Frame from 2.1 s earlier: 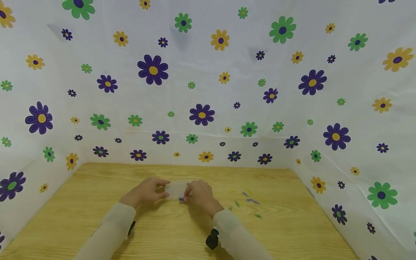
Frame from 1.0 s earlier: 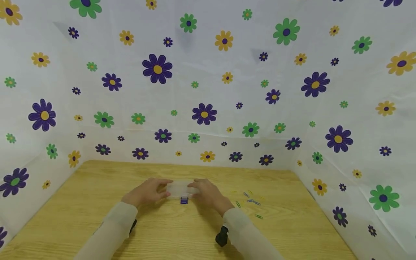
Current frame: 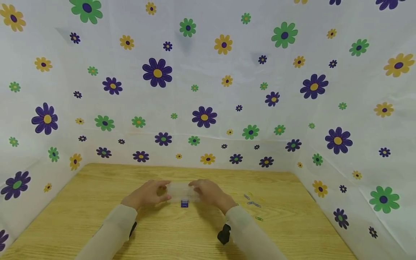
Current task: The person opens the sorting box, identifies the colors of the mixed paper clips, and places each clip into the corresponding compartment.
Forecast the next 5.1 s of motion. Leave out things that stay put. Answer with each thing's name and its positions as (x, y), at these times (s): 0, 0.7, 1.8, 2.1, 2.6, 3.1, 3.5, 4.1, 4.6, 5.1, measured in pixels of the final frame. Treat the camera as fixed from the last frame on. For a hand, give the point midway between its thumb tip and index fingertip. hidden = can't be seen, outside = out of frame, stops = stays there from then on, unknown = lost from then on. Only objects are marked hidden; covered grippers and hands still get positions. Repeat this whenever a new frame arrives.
right hand: (194, 186) (195, 177) (196, 171) (195, 173) (192, 172) (189, 176) (187, 181) (187, 183) unknown

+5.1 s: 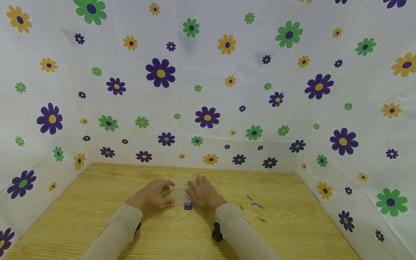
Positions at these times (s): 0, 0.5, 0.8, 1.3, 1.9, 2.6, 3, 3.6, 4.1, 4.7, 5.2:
green paper clip: hidden hidden hidden hidden (234, 212) (234, 212) (234, 212) (234, 212) (233, 212) (232, 207) (224, 202)

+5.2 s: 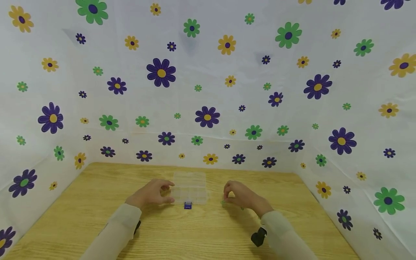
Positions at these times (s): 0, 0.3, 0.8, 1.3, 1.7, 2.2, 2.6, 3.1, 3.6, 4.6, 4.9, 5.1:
green paper clip: (224, 201) (218, 199) (209, 195) (202, 192) (196, 193) (190, 194) (186, 195) (185, 197) (183, 200) stops
right hand: (226, 199) (220, 197) (212, 193) (206, 189) (200, 191) (193, 191) (191, 193) (189, 192) (188, 192) (211, 190) (221, 194) (227, 196)

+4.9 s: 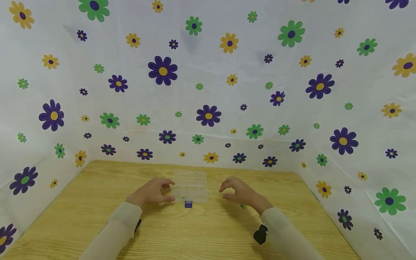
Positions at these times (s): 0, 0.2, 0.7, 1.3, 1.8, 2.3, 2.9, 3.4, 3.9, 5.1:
green paper clip: (242, 206) (242, 206) (242, 205) (241, 205) (241, 206) (239, 206) (231, 198) (219, 194) (212, 193) (200, 193)
right hand: (222, 193) (227, 195) (237, 201) (241, 205) (241, 205) (240, 205) (232, 198) (222, 194) (215, 192) (203, 191)

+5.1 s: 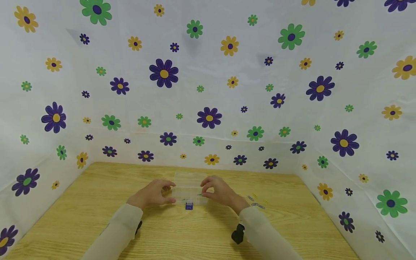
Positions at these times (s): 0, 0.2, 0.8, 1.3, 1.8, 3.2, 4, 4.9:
green paper clip: (200, 195) (198, 195) (193, 196) (187, 196) (185, 198) stops
right hand: (204, 193) (203, 193) (197, 194) (191, 195) (189, 197) (221, 190) (239, 198) (246, 203)

